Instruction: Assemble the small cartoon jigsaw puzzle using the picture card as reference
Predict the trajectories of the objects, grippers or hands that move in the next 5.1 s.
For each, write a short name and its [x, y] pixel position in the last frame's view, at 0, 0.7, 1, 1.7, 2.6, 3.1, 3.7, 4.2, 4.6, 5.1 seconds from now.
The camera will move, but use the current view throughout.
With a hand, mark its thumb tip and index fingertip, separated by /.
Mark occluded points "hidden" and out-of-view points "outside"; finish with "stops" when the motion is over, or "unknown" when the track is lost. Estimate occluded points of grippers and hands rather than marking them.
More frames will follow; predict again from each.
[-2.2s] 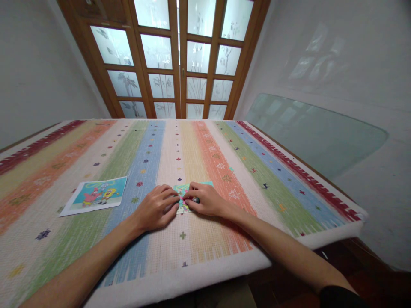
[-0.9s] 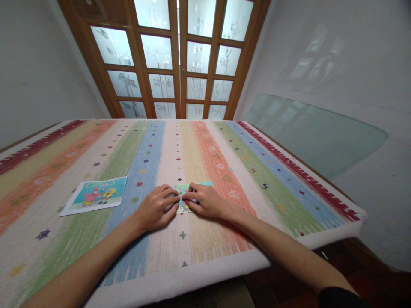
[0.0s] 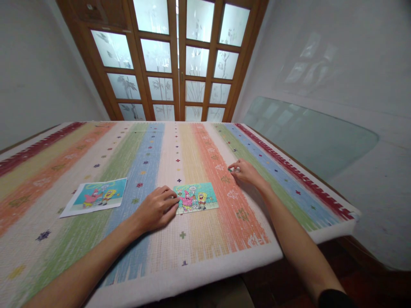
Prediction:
teal jigsaw piece: [231, 169] [231, 170] [231, 170] [231, 171] [180, 202] [182, 203] [179, 197] [178, 194] stops
left hand: [178, 204]/[182, 205] [177, 204]/[180, 207] [178, 204]/[179, 207] [175, 199]/[170, 209] [180, 206]/[183, 199] [183, 209]/[186, 199] [180, 204]/[182, 197] [178, 200]/[180, 195] stops
right hand: [232, 173]/[227, 170] [231, 172]/[228, 170] [232, 174]/[228, 168] [230, 174]/[230, 172] [188, 200]/[186, 198] [186, 197]/[188, 195] [185, 202]/[181, 195] [187, 202]/[178, 205] [189, 199]/[177, 199] [188, 200]/[178, 199]

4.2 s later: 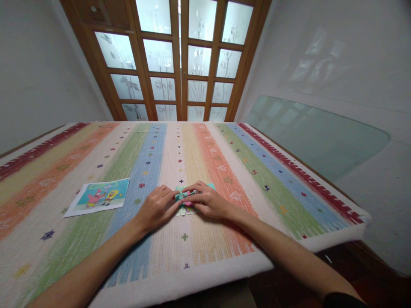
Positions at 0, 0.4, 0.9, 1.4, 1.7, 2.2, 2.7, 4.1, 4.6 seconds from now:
left hand: [180, 201]/[182, 196] [182, 199]/[183, 194] [180, 198]/[182, 194] [180, 201]/[183, 200] [180, 201]/[184, 199] [180, 201]/[186, 198] [180, 202]/[186, 197] [176, 206]/[181, 187] [178, 204]/[178, 178]
right hand: [189, 203]/[180, 206] [191, 200]/[179, 200] [190, 201]/[180, 200] [188, 202]/[180, 198] [187, 202]/[181, 198] [185, 204]/[180, 197] [191, 211]/[182, 192] [206, 203]/[198, 187] [202, 201]/[194, 191]

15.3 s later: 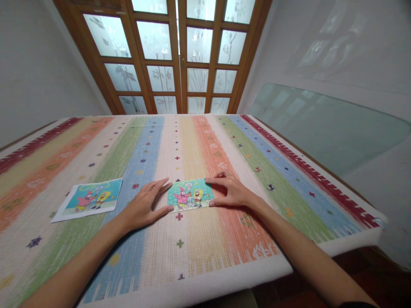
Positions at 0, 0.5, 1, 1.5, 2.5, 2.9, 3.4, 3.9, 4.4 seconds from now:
left hand: [170, 206]/[171, 183] [172, 205]/[173, 182] [170, 207]/[170, 181] [170, 206]/[170, 182] [172, 204]/[173, 188] [171, 203]/[173, 186] [171, 204]/[174, 188] [166, 196]/[167, 180] [109, 182]/[99, 172]
right hand: [210, 206]/[204, 182] [207, 205]/[202, 183] [211, 207]/[205, 181] [209, 206]/[202, 183] [203, 206]/[195, 189] [204, 204]/[196, 184] [209, 205]/[202, 181] [209, 203]/[202, 179] [211, 197]/[204, 177]

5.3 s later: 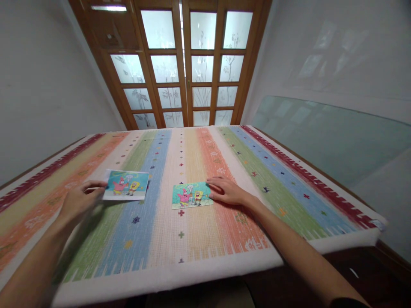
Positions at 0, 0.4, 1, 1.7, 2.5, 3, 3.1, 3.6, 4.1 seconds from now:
cartoon reference picture card: [126, 186] [167, 160] [191, 169] stops
left hand: [105, 187]/[105, 187] [152, 166]/[152, 162] [176, 174]/[179, 171] [174, 172]/[177, 172] [184, 203]/[187, 187] [188, 199]/[190, 185] [187, 199]/[188, 182] stops
right hand: [209, 197]/[203, 185] [209, 198]/[204, 186] [209, 199]/[207, 187] [209, 197]/[206, 188] [206, 205]/[202, 186] [201, 201]/[199, 188] [201, 201]/[198, 187] [200, 203]/[197, 186] [199, 203]/[195, 185]

